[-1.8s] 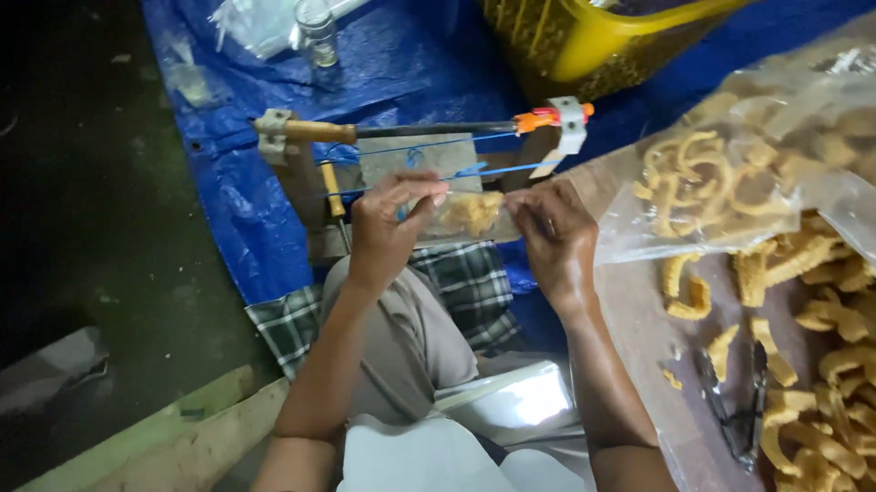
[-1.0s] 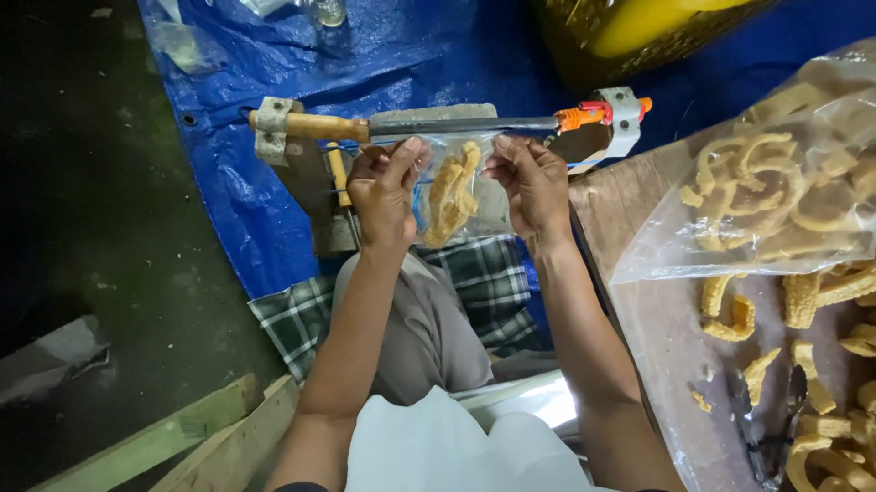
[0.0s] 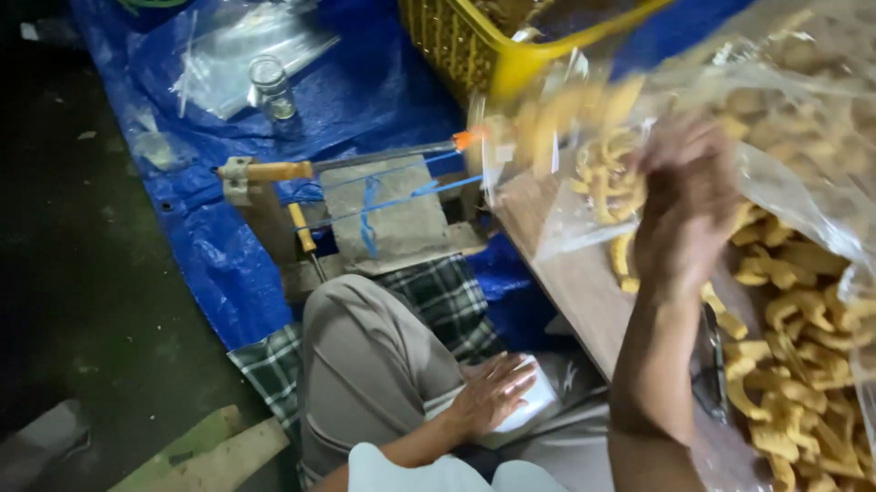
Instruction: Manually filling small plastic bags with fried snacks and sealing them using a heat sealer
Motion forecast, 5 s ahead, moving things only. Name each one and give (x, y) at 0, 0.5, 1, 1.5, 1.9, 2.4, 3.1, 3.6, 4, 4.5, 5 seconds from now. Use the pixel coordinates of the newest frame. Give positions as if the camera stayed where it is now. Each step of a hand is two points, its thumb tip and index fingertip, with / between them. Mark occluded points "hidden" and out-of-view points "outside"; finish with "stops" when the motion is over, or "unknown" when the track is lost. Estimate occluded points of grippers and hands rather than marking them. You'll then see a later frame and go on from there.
small clear plastic bag: hidden (529, 391) (571, 421) (628, 438) (603, 353) (555, 332) (579, 333) (602, 325) (613, 308) (657, 303) (692, 307)
metal tongs: (714, 369) (714, 369) (714, 369) (714, 369) (714, 369) (693, 360) (737, 263) (718, 277) (783, 304) (822, 312) (851, 339)
bunch of fried snacks: hidden hidden hidden hidden hidden hidden hidden (750, 242) (772, 253) (846, 267) (703, 303)
left hand: (522, 400)/(529, 378) (513, 405)/(520, 400) (553, 439)/(554, 429) (567, 403)/(566, 393) (562, 342)/(559, 331) (536, 332)/(541, 327) (544, 337)/(550, 336) (564, 327)/(560, 333) (574, 315)/(581, 310) (612, 316)/(627, 317) (631, 322)/(648, 334)
right hand: (663, 174)/(659, 164) (549, 383)/(547, 367) (600, 444)/(606, 440) (719, 465)/(701, 461) (714, 405)/(765, 403) (703, 379)/(746, 365) (745, 293)/(756, 291) (716, 291)/(732, 289) (800, 323)/(807, 314) (841, 360)/(843, 336) outside

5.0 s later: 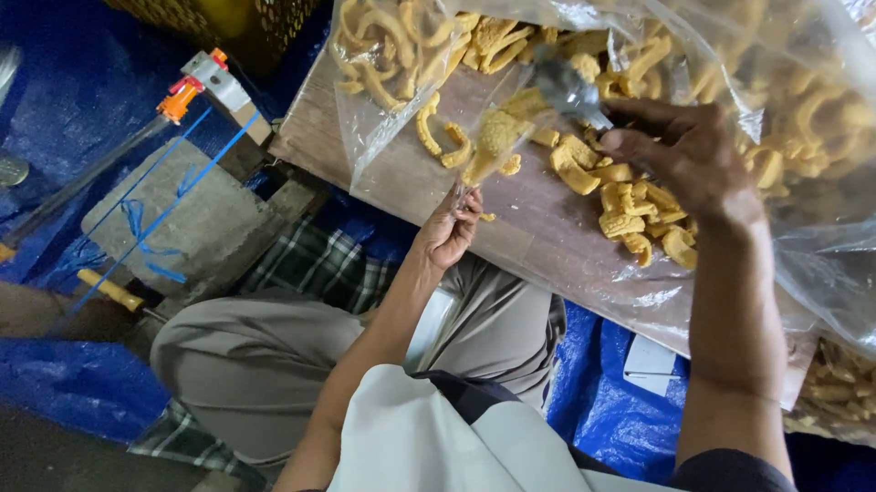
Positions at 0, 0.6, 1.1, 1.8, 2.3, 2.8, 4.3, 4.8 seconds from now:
small clear plastic bag: (493, 144) (494, 185) (467, 185) (470, 183) (431, 178) (408, 186) (457, 180) (432, 213)
metal tongs: (582, 101) (582, 140) (623, 185) (659, 175) (619, 202) (506, 158) (546, 192) (546, 188)
bunch of fried snacks: (500, 134) (489, 189) (458, 194) (458, 192) (428, 184) (403, 196) (452, 183) (431, 217)
left hand: (455, 189)/(475, 190) (445, 206)/(477, 182) (417, 219)/(449, 194) (433, 212)/(443, 182) (407, 208)/(416, 190) (384, 221)/(392, 208) (425, 207)/(435, 181) (356, 200)/(378, 161)
right hand: (614, 147)/(607, 107) (613, 172)/(607, 130) (620, 203)/(638, 164) (666, 196)/(675, 171) (608, 222)/(620, 190) (521, 170)/(519, 150) (534, 218)/(560, 184) (468, 131)/(453, 141)

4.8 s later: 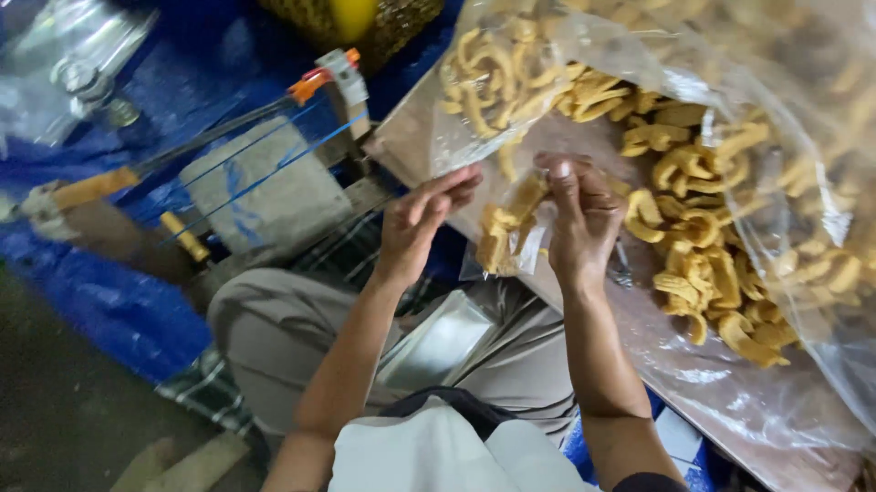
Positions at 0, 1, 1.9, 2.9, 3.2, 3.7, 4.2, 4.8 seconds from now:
small clear plastic bag: (509, 225) (248, 196) (236, 182) (331, 94) hidden hidden hidden hidden
small clear plastic bag: hidden hidden hidden hidden hidden (467, 315) (499, 312) (454, 259)
metal tongs: (601, 235) (603, 231) (603, 231) (603, 231) (603, 231) (603, 231) (603, 231) (639, 215)
bunch of fried snacks: (504, 230) (248, 201) (238, 186) (330, 99) hidden hidden hidden hidden
left hand: (443, 198)/(467, 170) (196, 183)/(191, 164) (177, 162)/(166, 189) (435, 302)/(435, 285) (454, 330)/(458, 300) (464, 335)/(451, 306) (448, 315)/(450, 312) (426, 281)/(430, 271)
right hand: (563, 157)/(545, 164) (278, 165)/(265, 135) (249, 131)/(255, 135) (422, 62)/(420, 63) (457, 171)/(450, 169) (478, 334)/(479, 329) (561, 311)/(554, 301) (621, 205)/(652, 179)

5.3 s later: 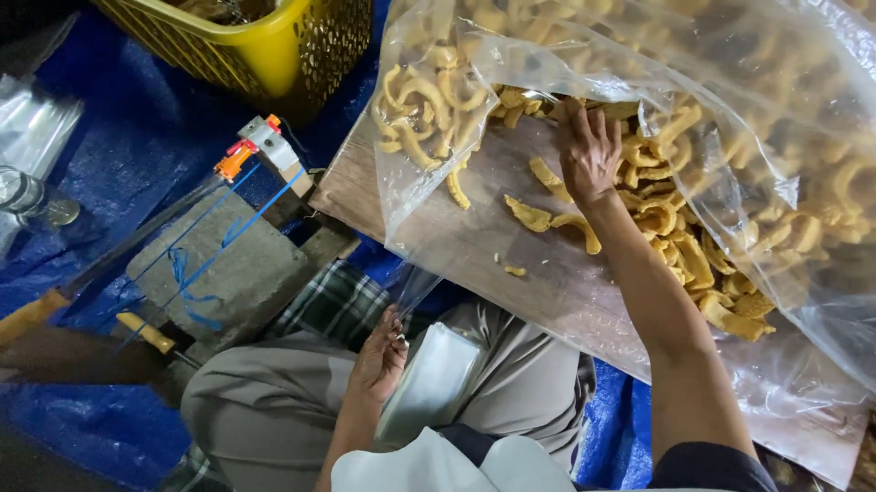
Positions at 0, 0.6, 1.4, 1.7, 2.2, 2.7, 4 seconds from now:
small clear plastic bag: (415, 287) (480, 242) (521, 221) (527, 220) (546, 213) (445, 234) (477, 351)
metal tongs: (564, 112) (641, 155) (677, 211) (659, 213) (656, 198) (571, 309) (594, 303)
bunch of fried snacks: hidden (622, 124) (644, 168) (618, 177) (549, 210) (445, 234) (475, 354)
left hand: (389, 322)/(393, 307) (450, 265)/(457, 252) (482, 250)/(494, 235) (488, 259)/(499, 238) (501, 250)/(520, 250) (428, 250)/(440, 240) (408, 296)/(476, 326)
right hand: (569, 123)/(561, 106) (656, 187)/(671, 155) (707, 246)/(708, 204) (693, 247)/(690, 202) (685, 242)/(683, 193) (583, 323)/(592, 288) (617, 339)/(615, 304)

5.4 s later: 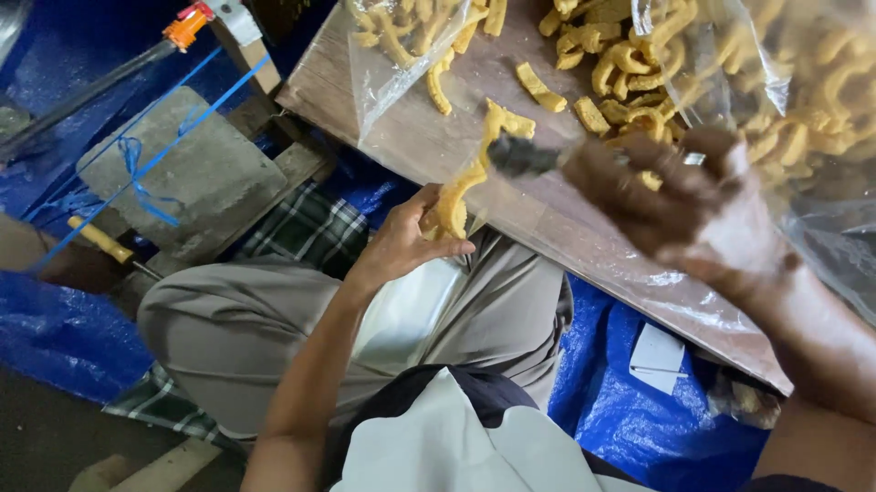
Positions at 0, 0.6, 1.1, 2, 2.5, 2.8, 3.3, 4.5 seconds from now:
small clear plastic bag: (454, 202) (430, 158) (424, 183) (173, 197) (80, 161) (87, 156) (67, 146) hidden
metal tongs: (547, 160) (570, 154) (536, 161) stops
bunch of fried snacks: (452, 208) (427, 161) (421, 183) (175, 202) (80, 161) (93, 162) (72, 150) hidden
left hand: (468, 252)/(458, 206) (454, 202)/(421, 143) (446, 226)/(405, 136) (99, 177)/(95, 157) (37, 161)/(25, 156) outside outside (400, 285)/(402, 259)
right hand: (586, 155)/(561, 154) (570, 188)/(584, 142) (450, 144)/(442, 137) (193, 123)/(179, 124) (78, 117)/(91, 115) (72, 86)/(87, 91) (65, 78)/(76, 83) (336, 181)/(326, 170)

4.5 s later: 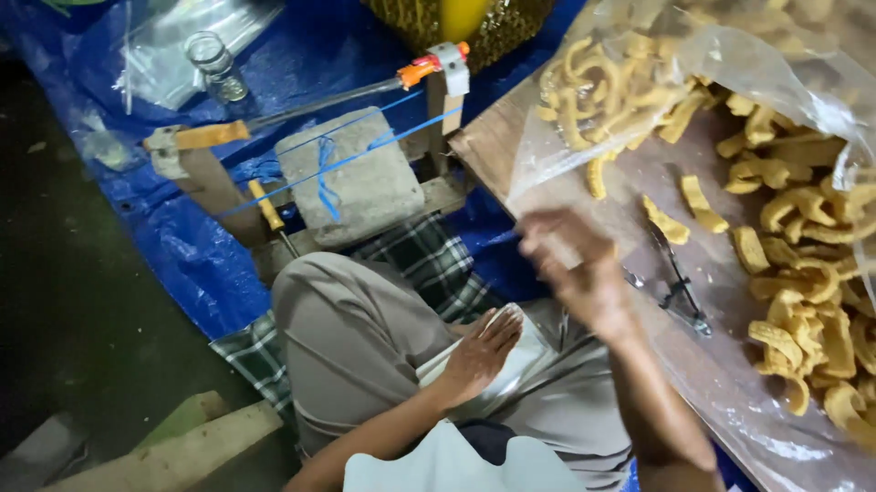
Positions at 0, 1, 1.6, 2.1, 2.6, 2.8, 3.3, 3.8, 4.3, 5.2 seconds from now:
small clear plastic bag: hidden (563, 318) (546, 301) (676, 292) (726, 267) (729, 259) (745, 256) (735, 250) (751, 246) (737, 263)
metal tongs: (673, 284) (673, 284) (791, 414) (868, 377) outside (874, 309) outside outside outside outside
bunch of fried snacks: hidden hidden hidden (874, 328) outside outside outside outside (820, 235) (779, 268)
left hand: (509, 350)/(520, 327) (514, 325)/(512, 318) (521, 325)/(530, 327) (606, 304)/(610, 302) (664, 296)/(679, 286) (659, 293)/(678, 280) (684, 282)/(704, 269) (668, 280)/(685, 274) (668, 273)/(684, 274) (655, 282)/(667, 276)
right hand: (531, 253)/(529, 243) (670, 347)/(694, 344) (812, 435)/outside (874, 392)/outside outside outside outside outside outside outside

